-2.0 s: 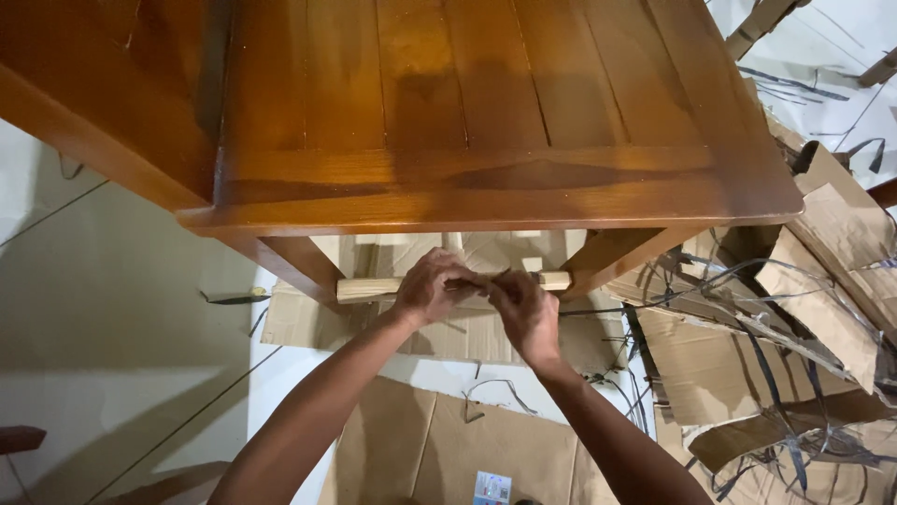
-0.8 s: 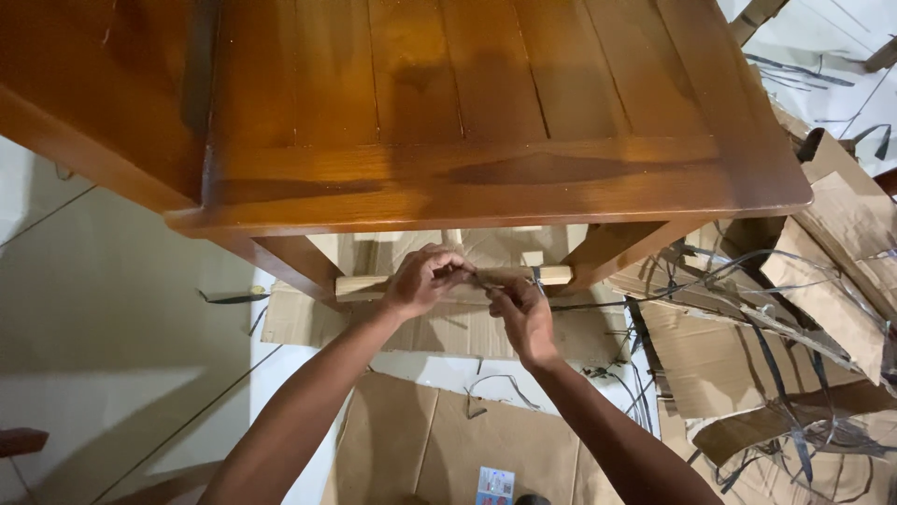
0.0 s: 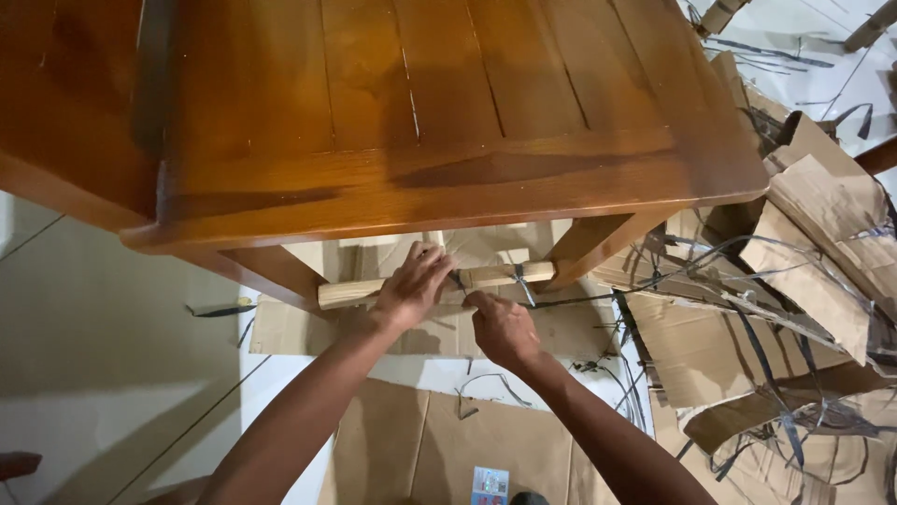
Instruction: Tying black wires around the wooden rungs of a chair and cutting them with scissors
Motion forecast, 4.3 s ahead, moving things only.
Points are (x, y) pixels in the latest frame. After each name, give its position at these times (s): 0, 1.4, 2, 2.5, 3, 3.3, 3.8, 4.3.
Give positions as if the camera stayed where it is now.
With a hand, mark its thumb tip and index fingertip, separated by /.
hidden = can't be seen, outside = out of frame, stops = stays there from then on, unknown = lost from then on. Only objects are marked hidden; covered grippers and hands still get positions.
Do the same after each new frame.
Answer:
left hand: (439, 279)/(443, 274) (453, 278)/(451, 262) (466, 281)/(461, 276) (469, 280)/(461, 279) (461, 278)/(459, 278) stops
right hand: (479, 311)/(466, 304) (468, 299)/(469, 295) (472, 308)/(463, 294) (467, 293)/(461, 291) (469, 278)/(470, 278) (469, 276)/(476, 276) (458, 283)/(458, 278) (466, 281)/(461, 276)

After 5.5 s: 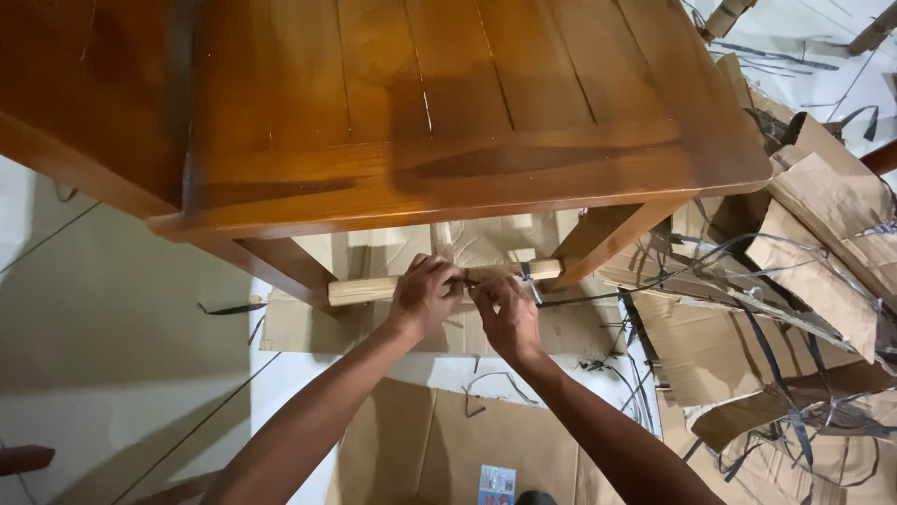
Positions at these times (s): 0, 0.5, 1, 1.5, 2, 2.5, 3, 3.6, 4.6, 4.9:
black tie wire: hidden hidden hidden hidden hidden hidden hidden (648, 437) (662, 449) (644, 458)
left hand: (464, 282)/(456, 281) (460, 279)/(455, 278) (463, 279)/(457, 282) (466, 278)/(461, 280) (465, 285)/(463, 281) (556, 373)/(566, 372) (645, 459)/(652, 457) (621, 451)/(629, 441) (639, 458)/(640, 444) (634, 444)/(632, 448)
right hand: (472, 291)/(478, 296) (481, 314)/(479, 317) (466, 314)/(479, 327) (468, 322)/(479, 337) (474, 355)/(486, 372) (547, 411)/(560, 430) (669, 489)/(680, 468) (639, 474)/(644, 445) (663, 480)/(669, 460) (632, 500)/(617, 485)

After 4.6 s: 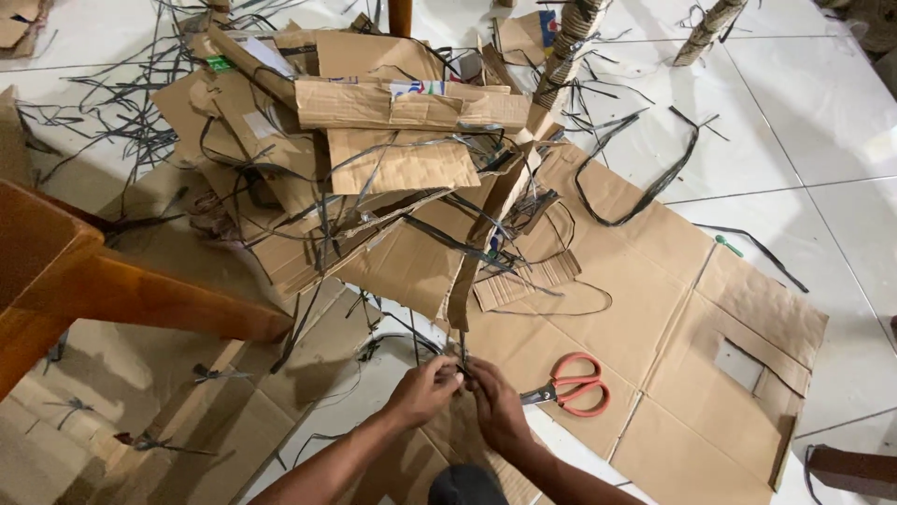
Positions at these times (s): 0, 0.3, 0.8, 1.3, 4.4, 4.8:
black tie wire: (462, 359) (464, 375) (455, 457) (413, 408) outside outside
left hand: (458, 381)/(457, 365) (448, 375)/(454, 374) (433, 471)/(425, 465) (406, 432)/(416, 398) (103, 496)/(115, 492) outside
right hand: (473, 386)/(467, 367) (454, 437)/(436, 441) (455, 384)/(444, 387) (431, 422)/(428, 429) outside outside

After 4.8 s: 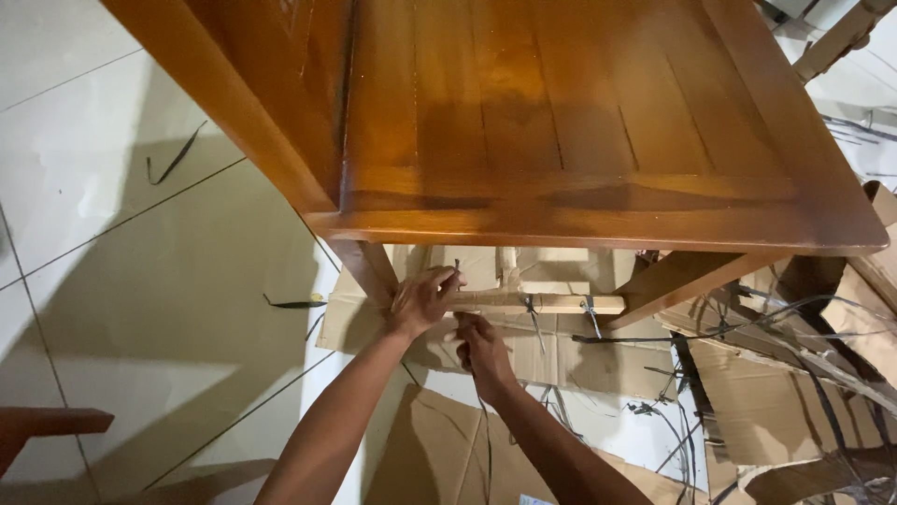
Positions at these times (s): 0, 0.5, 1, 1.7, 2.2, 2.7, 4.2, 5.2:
black tie wire: (469, 351) (461, 287) (462, 286) (465, 284) (486, 277) (484, 285) (466, 317) (466, 304)
right hand: (465, 327)/(456, 319) (476, 294)/(476, 299) (461, 277)/(467, 278) (470, 271)/(468, 270) (482, 335)/(479, 311) (495, 299)/(476, 302) (459, 360)/(452, 388) (462, 324)/(455, 317)

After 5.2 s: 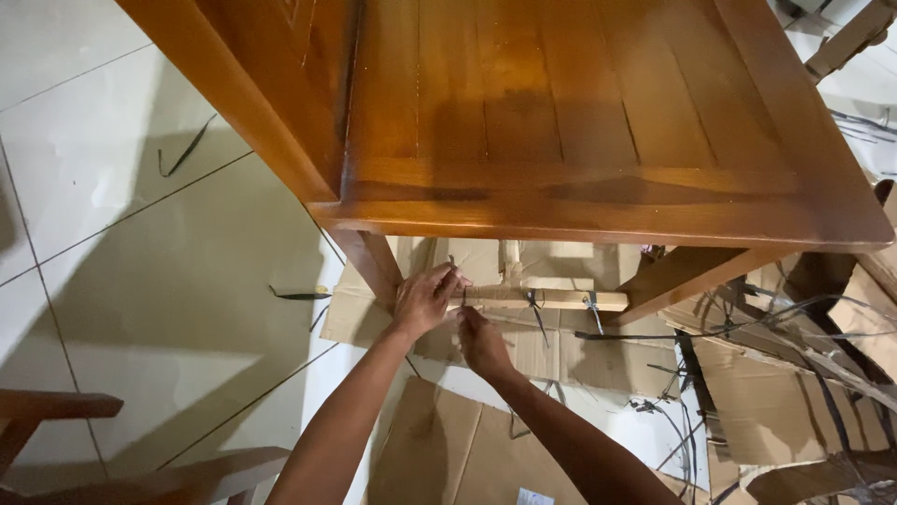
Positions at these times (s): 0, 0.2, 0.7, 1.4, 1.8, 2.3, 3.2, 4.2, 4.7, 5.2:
black tie wire: (464, 300) (462, 298) (462, 302) (463, 300) (462, 289) (467, 284) (466, 288) (457, 289) (463, 282) (465, 284)
left hand: (458, 274)/(458, 284) (458, 269)/(456, 281) (469, 282)/(470, 282) (466, 287)/(471, 280) (453, 279)/(463, 277) (462, 287)/(469, 279) (455, 272)/(458, 275) (447, 239)/(438, 235) (463, 284)/(459, 281) (465, 284)/(462, 287)
right hand: (459, 321)/(453, 314) (464, 330)/(461, 314) (465, 328)/(464, 324) (468, 330)/(459, 319) (469, 295)/(461, 292) (473, 286)/(473, 285) (473, 286)/(468, 286) (473, 320)/(472, 324) (477, 301)/(477, 301) (475, 302)/(474, 298)

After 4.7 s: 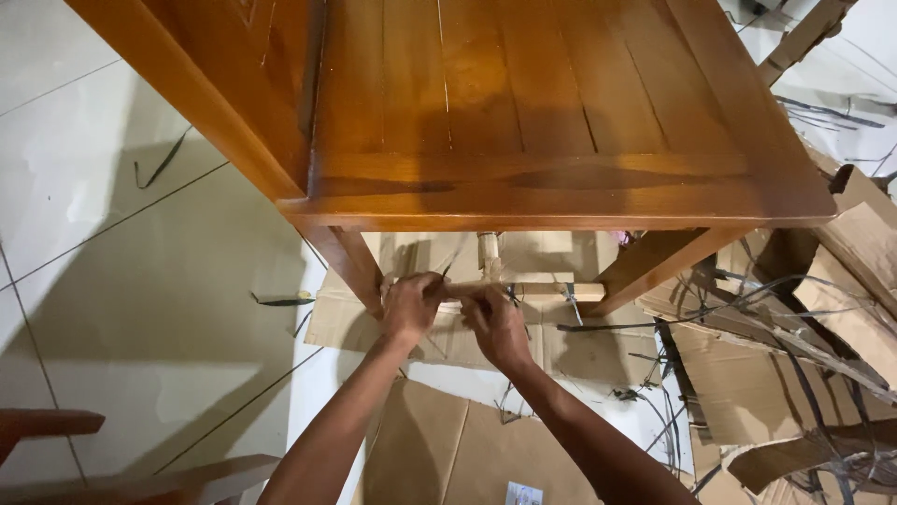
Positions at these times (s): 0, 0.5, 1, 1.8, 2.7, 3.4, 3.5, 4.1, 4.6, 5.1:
right hand: (461, 303)/(462, 303) (460, 304)/(458, 300) (456, 311)/(451, 304) (452, 297)/(449, 298) (452, 286)/(460, 283) (453, 298)/(448, 296) (452, 296)/(448, 296) (450, 297)/(450, 299) (449, 301)/(448, 299) (463, 331)/(459, 331)

